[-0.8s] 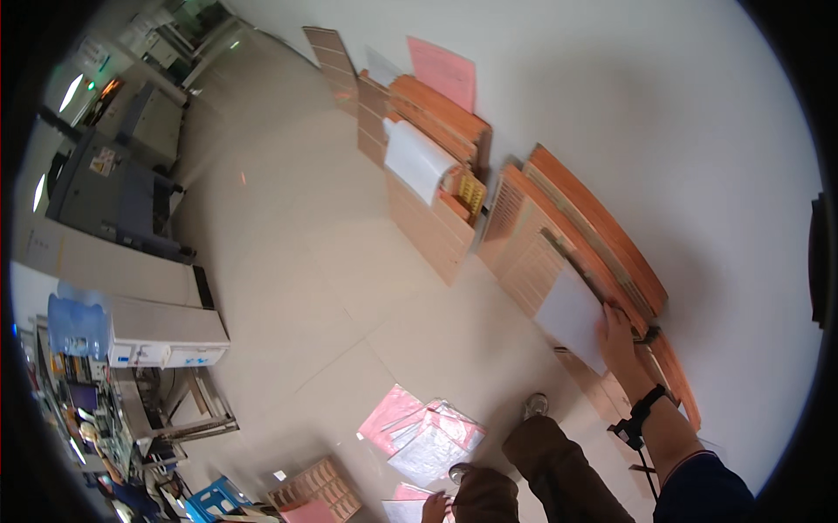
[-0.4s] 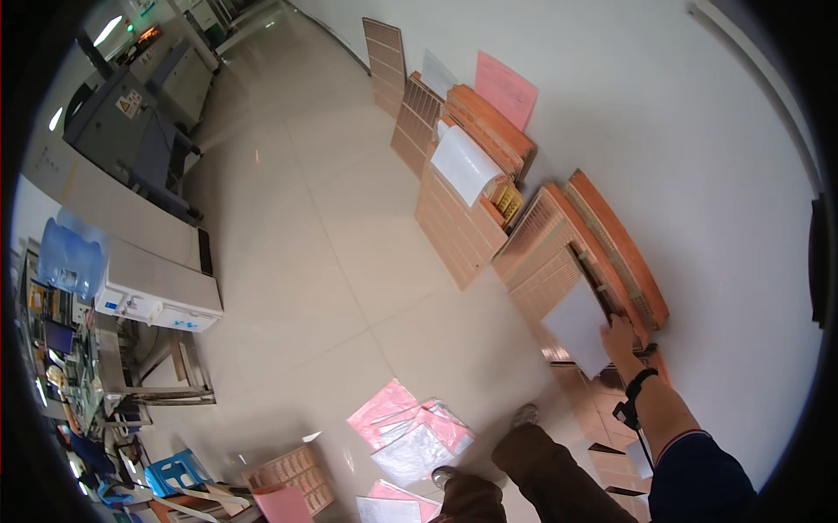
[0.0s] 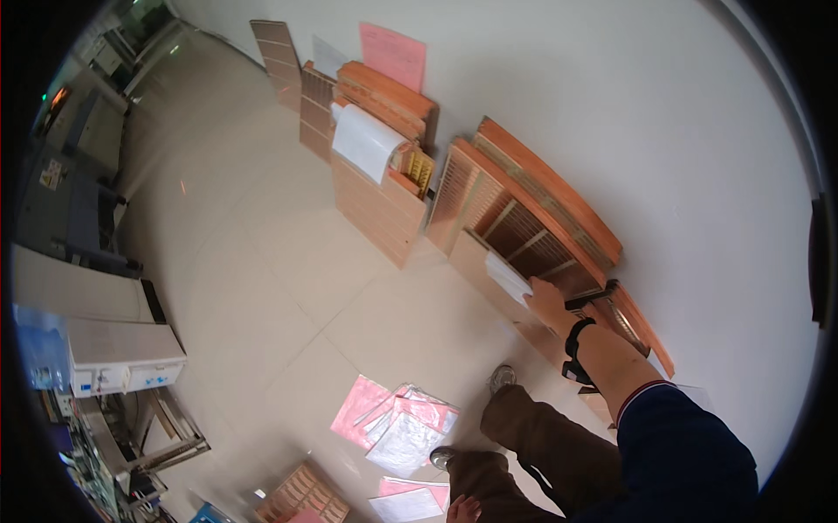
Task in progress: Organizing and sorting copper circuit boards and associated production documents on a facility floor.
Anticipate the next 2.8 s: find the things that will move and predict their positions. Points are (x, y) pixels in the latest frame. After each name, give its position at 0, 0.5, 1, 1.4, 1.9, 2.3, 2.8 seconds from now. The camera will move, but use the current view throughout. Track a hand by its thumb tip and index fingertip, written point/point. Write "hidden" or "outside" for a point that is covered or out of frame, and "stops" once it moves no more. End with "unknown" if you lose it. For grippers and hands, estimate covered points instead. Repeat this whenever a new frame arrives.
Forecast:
copper boards with white paper sheet: (508, 285) (508, 311) (568, 459) (594, 512) outside outside outside
left hand: (464, 503)/(468, 495) (464, 500)/(462, 489) (404, 505)/(406, 495) outside unknown
right hand: (526, 295)/(531, 285) (531, 338)/(531, 336) (575, 476)/(572, 477) outside outside outside outside

